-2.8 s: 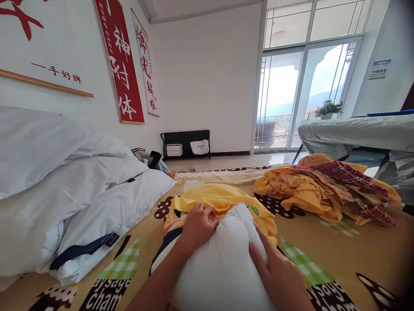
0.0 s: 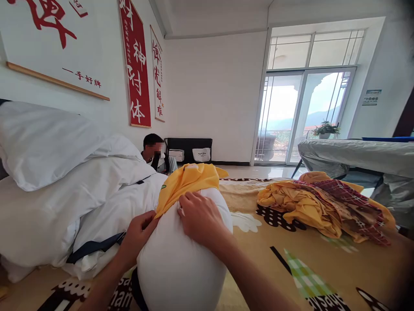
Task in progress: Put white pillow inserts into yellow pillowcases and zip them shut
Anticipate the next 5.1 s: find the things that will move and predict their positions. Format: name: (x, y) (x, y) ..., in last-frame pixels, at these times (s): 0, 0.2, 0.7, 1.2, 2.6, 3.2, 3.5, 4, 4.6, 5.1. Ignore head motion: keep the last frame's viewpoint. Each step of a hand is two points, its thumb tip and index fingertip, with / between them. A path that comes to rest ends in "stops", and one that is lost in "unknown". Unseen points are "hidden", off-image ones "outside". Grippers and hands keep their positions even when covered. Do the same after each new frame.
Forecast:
white pillow insert with navy trim: (184, 255) (187, 258) (179, 256) (168, 257) (164, 269) (167, 269) (170, 271) (168, 271) (176, 269) (223, 265)
yellow cartoon pillowcase: (188, 181) (193, 182) (188, 181) (171, 184) (166, 188) (168, 193) (170, 193) (167, 197) (165, 200) (220, 197)
left hand: (162, 217)/(152, 229) (173, 213)/(162, 221) (162, 214)/(160, 217) (146, 221)/(138, 227) (140, 234)/(145, 230) (158, 226)/(141, 242) (157, 230)/(153, 239) (156, 236)/(151, 243) (142, 273)/(138, 248) (192, 241)/(185, 223)
right hand: (181, 210)/(181, 211) (189, 212)/(189, 209) (195, 234)/(190, 213) (172, 220)/(176, 225) (167, 232)/(162, 215) (174, 213)/(176, 204) (187, 233)/(187, 213) (192, 219)/(185, 208) (200, 192)/(193, 188) (255, 225)/(249, 216)

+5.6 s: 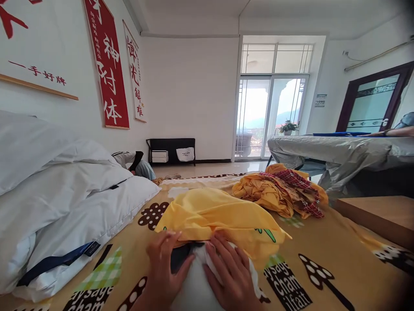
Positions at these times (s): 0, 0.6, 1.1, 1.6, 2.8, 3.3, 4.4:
white pillow insert with navy trim: (204, 278) (201, 287) (201, 286) (230, 289) (257, 252) (249, 237) (212, 245)
yellow cartoon pillowcase: (220, 220) (223, 229) (224, 227) (233, 233) (249, 211) (213, 180) (168, 207)
left hand: (182, 254)/(181, 240) (180, 259)/(185, 249) (181, 279)/(184, 252) (193, 245)/(198, 240) (212, 221)/(220, 219) (222, 164)/(234, 157) (201, 199)/(205, 208)
right hand: (213, 269)/(205, 250) (205, 303)/(212, 270) (212, 274)/(214, 263) (191, 292)/(184, 271) (231, 260)/(224, 252) (270, 188)/(266, 181) (250, 209)/(243, 208)

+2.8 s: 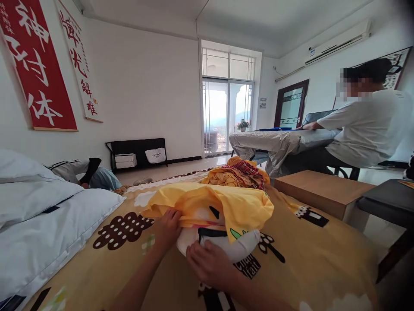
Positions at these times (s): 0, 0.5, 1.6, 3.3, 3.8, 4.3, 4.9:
white pillow insert with navy trim: (217, 240) (196, 234) (175, 248) (195, 229) (188, 218) (175, 232) (173, 237)
yellow cartoon pillowcase: (210, 203) (161, 183) (122, 221) (166, 268) (163, 258) (150, 278) (148, 286)
left hand: (178, 222)/(185, 217) (174, 164)/(185, 156) (161, 203)/(166, 211) (89, 251)/(89, 265) (40, 249)/(43, 266) (16, 271)/(18, 290) (25, 299)/outside
right hand: (194, 257)/(188, 250) (209, 183)/(206, 177) (209, 202)/(205, 202) unknown

